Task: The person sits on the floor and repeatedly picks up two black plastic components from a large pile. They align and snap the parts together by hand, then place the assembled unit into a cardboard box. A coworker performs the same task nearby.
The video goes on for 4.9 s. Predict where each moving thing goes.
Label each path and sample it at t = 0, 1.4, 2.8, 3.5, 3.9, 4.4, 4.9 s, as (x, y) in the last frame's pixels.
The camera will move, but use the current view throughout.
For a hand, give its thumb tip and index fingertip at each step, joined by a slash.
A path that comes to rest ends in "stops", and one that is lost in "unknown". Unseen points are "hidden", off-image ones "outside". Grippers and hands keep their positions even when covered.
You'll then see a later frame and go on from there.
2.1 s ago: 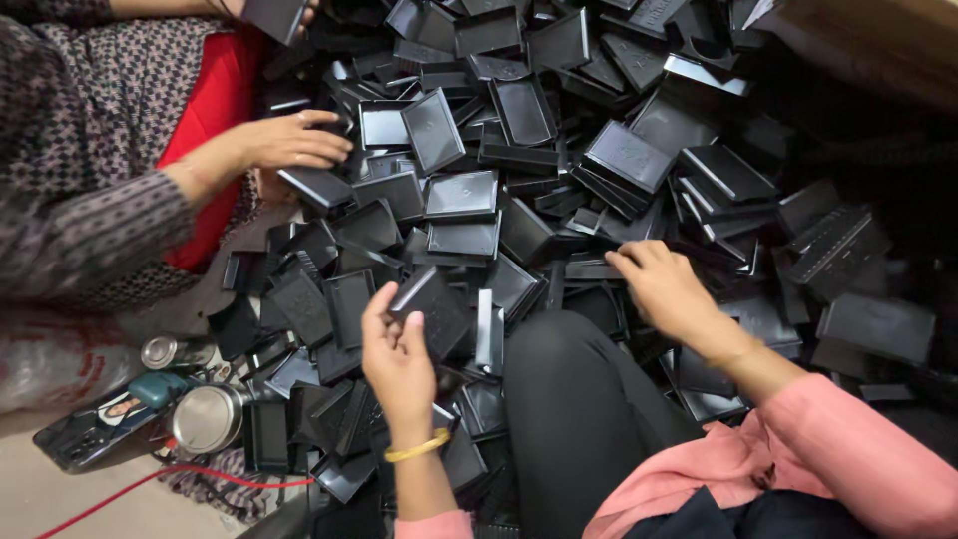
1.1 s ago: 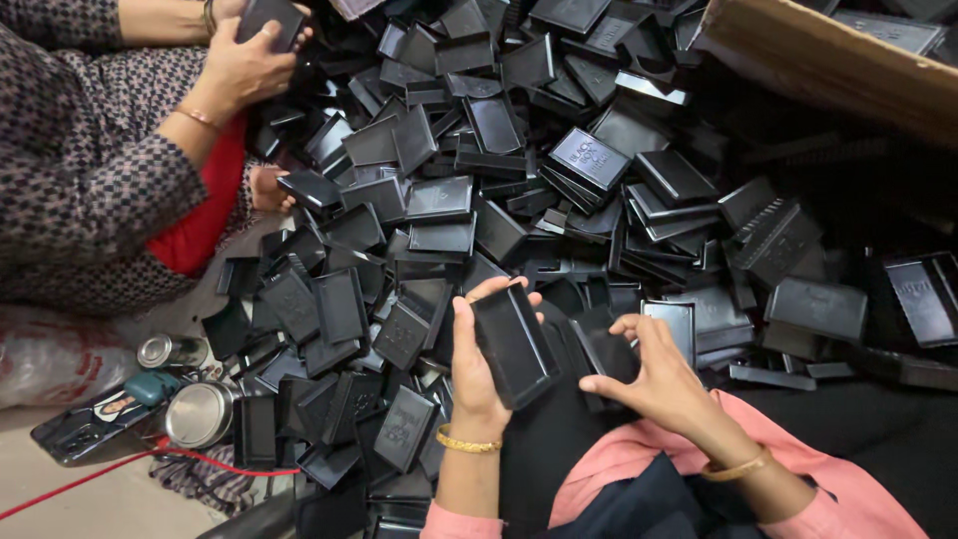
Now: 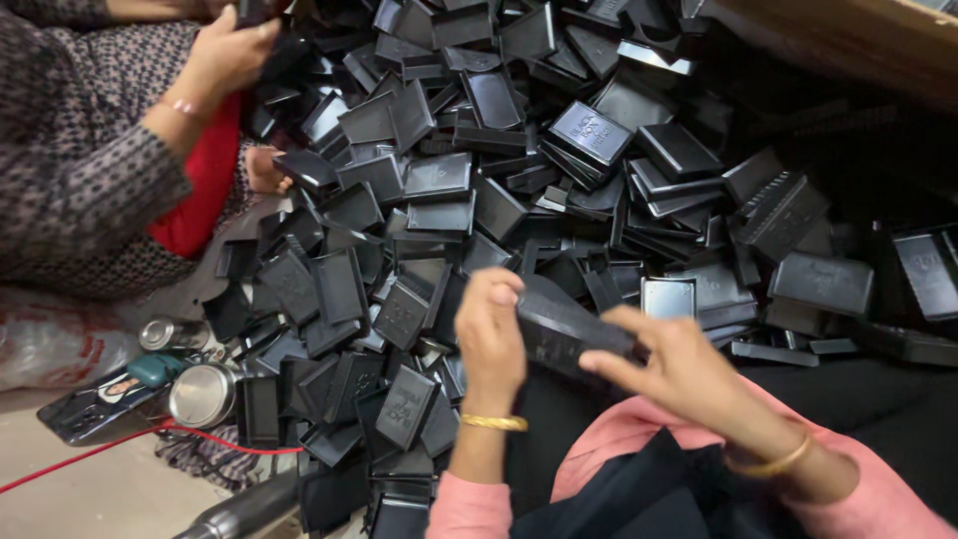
black plastic cover half: (576, 344) (608, 345) hidden hidden hidden hidden hidden
black plastic ribbed half: hidden (445, 315) (452, 311) (428, 275) (552, 318) (555, 314) hidden
black plastic cover half: (669, 301) (669, 301) (669, 301) (607, 345) (576, 305) (550, 364) hidden
left hand: (497, 284)/(513, 290) (478, 276)/(527, 264) (442, 302)/(419, 292) (399, 282)/(383, 252) (531, 272)/(552, 242) (501, 271)/(499, 297) (437, 306)/(417, 313)
right hand: (587, 359)/(603, 322) (598, 378)/(609, 326) (893, 183)/(871, 191) (619, 372)/(600, 306) (598, 339)/(598, 269) (600, 363)/(598, 321) (863, 163)/(851, 153)

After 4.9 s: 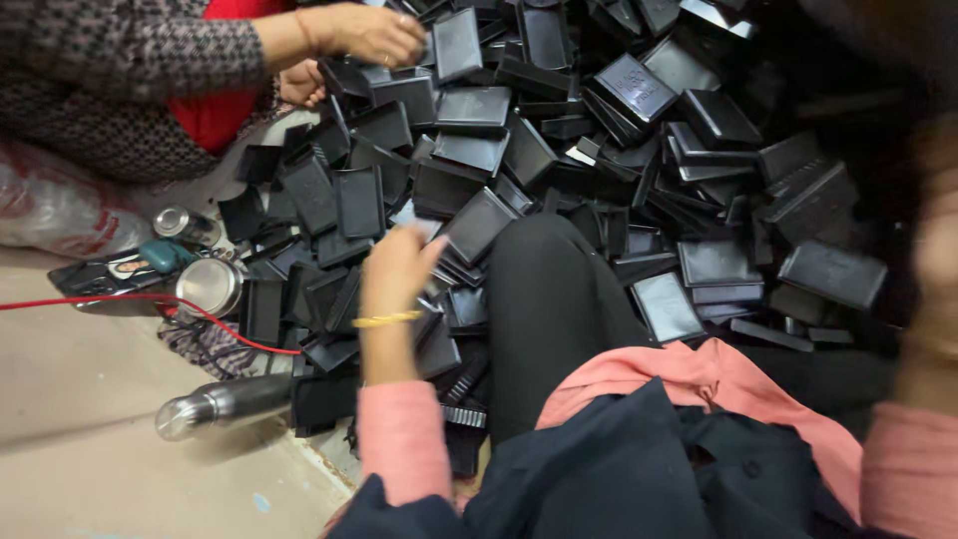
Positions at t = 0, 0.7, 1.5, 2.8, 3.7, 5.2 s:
black plastic ribbed half: hidden (448, 206) (620, 274) hidden hidden hidden
black plastic cover half: (666, 307) (675, 273) (638, 276) hidden hidden hidden
black plastic tray half: hidden hidden hidden (627, 243) (659, 251) hidden
left hand: (445, 241)/(423, 246) (409, 184)/(432, 159) (600, 213)/(638, 202) (644, 286)/(643, 260) (647, 249)/(662, 208) (436, 299)/(424, 280)
right hand: (918, 151)/(906, 140) (659, 296)/(699, 246) (639, 304)/(642, 247) (705, 308)/(701, 247) (653, 296)/(690, 261) (663, 259)/(671, 228)

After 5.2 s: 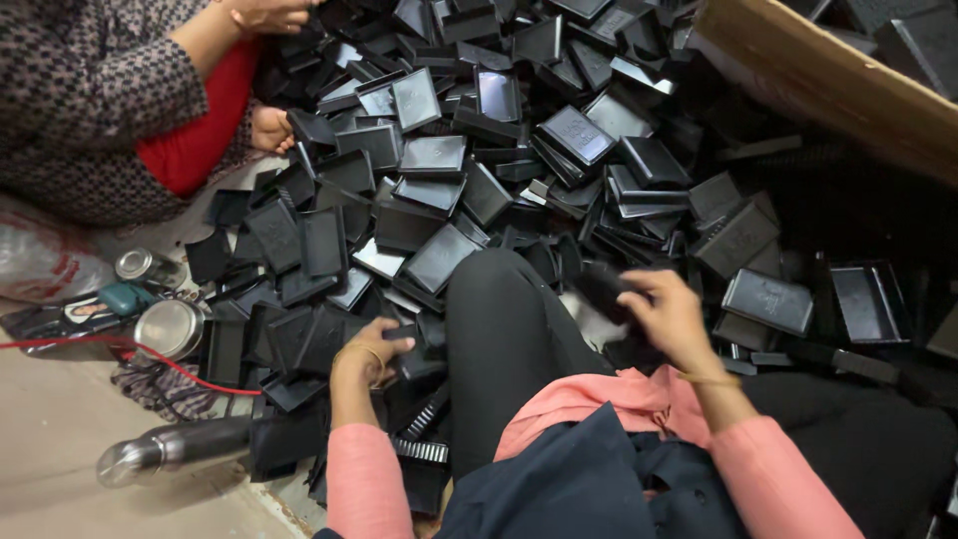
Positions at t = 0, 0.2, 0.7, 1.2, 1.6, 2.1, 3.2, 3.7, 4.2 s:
black plastic ribbed half: (415, 352) (389, 314) (499, 276) (537, 299) (615, 211) hidden hidden hidden hidden
black plastic cover half: (603, 289) (577, 309) (541, 269) (530, 325) (622, 223) hidden hidden hidden hidden
black plastic ribbed half: hidden hidden hidden hidden hidden (429, 330) (465, 303) (477, 328) (835, 73)
black plastic cover half: hidden hidden hidden hidden hidden hidden (491, 291) (469, 356) (841, 80)
left hand: (408, 344)/(397, 325) (373, 296)/(372, 272) (451, 232)/(494, 210) (476, 224)/(502, 254) (476, 228)/(465, 237) (440, 379)/(436, 345) (426, 255)/(467, 244) (454, 265)/(447, 284) (450, 315)/(430, 327)
right hand: (623, 301)/(628, 271) (605, 319)/(605, 289) (538, 330)/(559, 266) (558, 344)/(554, 309) (648, 233)/(655, 227) (622, 373)/(593, 332) (482, 345)/(516, 272) (485, 365)/(486, 346) (781, 159)/(746, 156)

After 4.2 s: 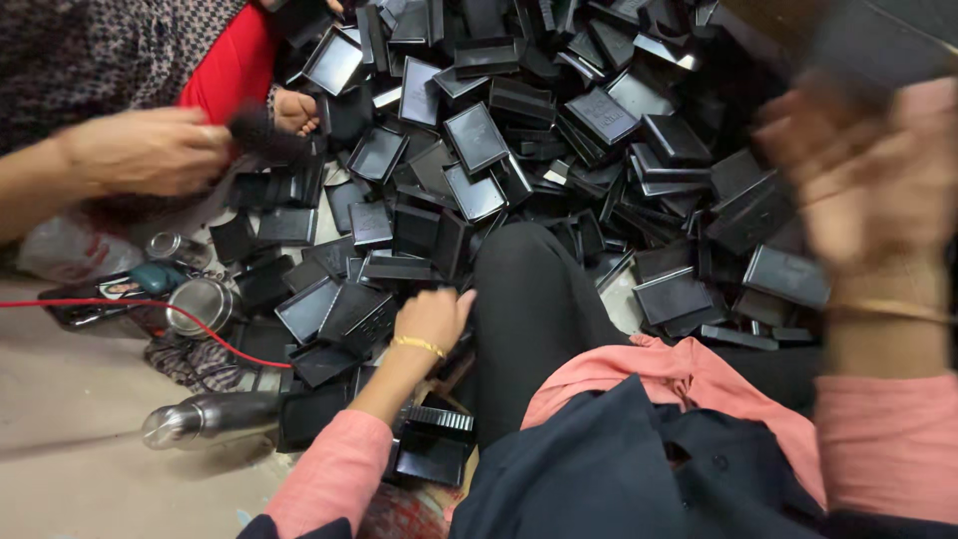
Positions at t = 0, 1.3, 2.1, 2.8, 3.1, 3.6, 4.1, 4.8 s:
black plastic case half: hidden (440, 193) (552, 178) stops
black plastic cover half: hidden (678, 257) (638, 306) (532, 312) (551, 334) (525, 369) (807, 58) hidden
black plastic tray half: hidden hidden hidden (515, 315) (508, 336) (529, 344) (799, 52) hidden
left hand: (474, 303)/(454, 314) (433, 211)/(410, 178) (450, 396)/(458, 385) (490, 289)/(518, 258) (474, 283)/(520, 260) (518, 296)/(502, 303) (390, 269)/(376, 270) (385, 230)/(439, 219)
right hand: (823, 137)/(785, 135) (667, 276)/(702, 218) (635, 322)/(653, 258) (531, 353)/(545, 276) (555, 347)/(562, 277) (536, 363)/(514, 347) (821, 105)/(795, 110) (575, 185)/(586, 163)

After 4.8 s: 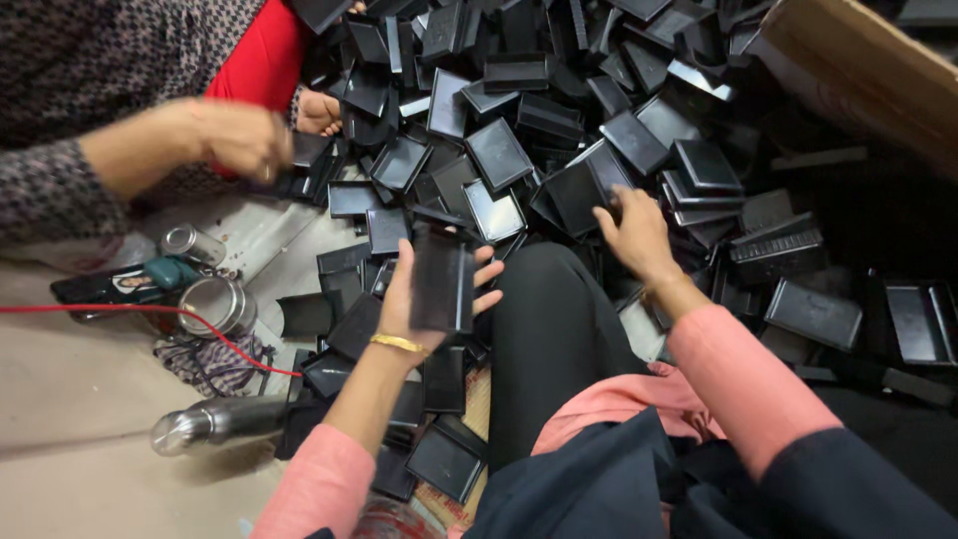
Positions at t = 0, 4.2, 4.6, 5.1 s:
left hand: (406, 240)/(460, 232) (368, 356)/(324, 384) (517, 181)/(499, 177) (452, 392)/(408, 369)
right hand: (597, 204)/(610, 183) (876, 274)/(847, 258) (893, 277)/(862, 258) (878, 283)/(856, 270)

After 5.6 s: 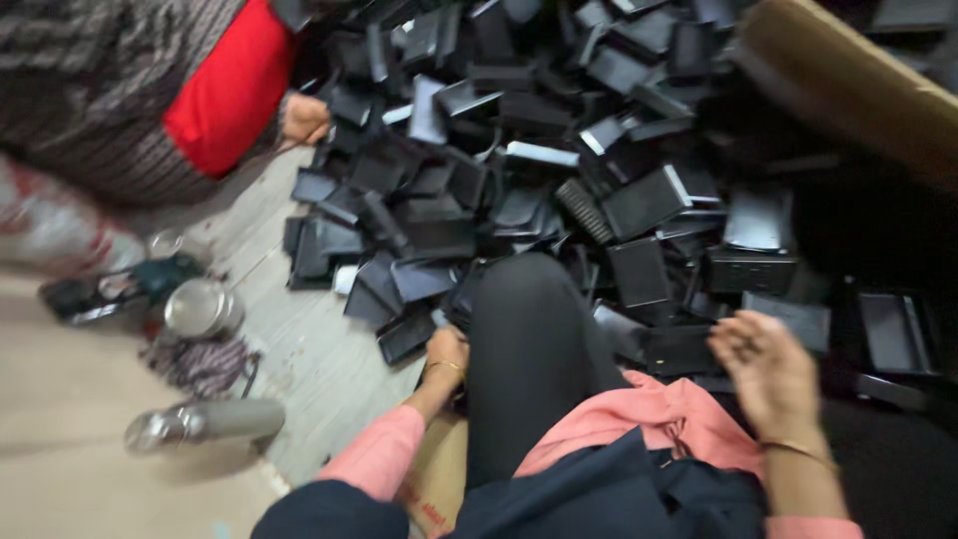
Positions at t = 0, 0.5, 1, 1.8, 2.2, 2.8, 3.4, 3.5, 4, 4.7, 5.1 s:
black plastic cover half: hidden hidden (832, 357) (834, 461) (841, 456) (790, 349) (642, 345) (630, 348) (934, 145) hidden hidden
black plastic ribbed half: hidden hidden hidden hidden hidden (603, 287) (630, 332) (645, 334) (930, 157) hidden hidden
black plastic tray half: hidden hidden hidden (594, 196) (594, 196) (594, 196) (594, 196) (594, 196) (588, 194) (644, 303) (649, 319)
black plastic cover half: hidden hidden hidden hidden hidden hidden hidden hidden hidden (772, 306) (663, 323)
left hand: (470, 327)/(458, 319) (586, 136)/(576, 95) (585, 209)/(590, 160) (656, 280)/(657, 266) (652, 300)/(660, 279) (587, 251)/(627, 249) (624, 277)/(638, 290) (625, 276)/(616, 294) (569, 195)/(552, 185) (605, 266)/(638, 266) (614, 265)/(649, 262)
right hand: (767, 324)/(743, 316) (621, 362)/(612, 316) (848, 399)/(869, 371) (781, 482)/(891, 486) (785, 469)/(906, 482) (775, 385)/(805, 352) (643, 359)/(641, 331) (648, 363)/(646, 344) (901, 250)/(901, 237) (740, 339)/(793, 295) (643, 353)/(681, 320)

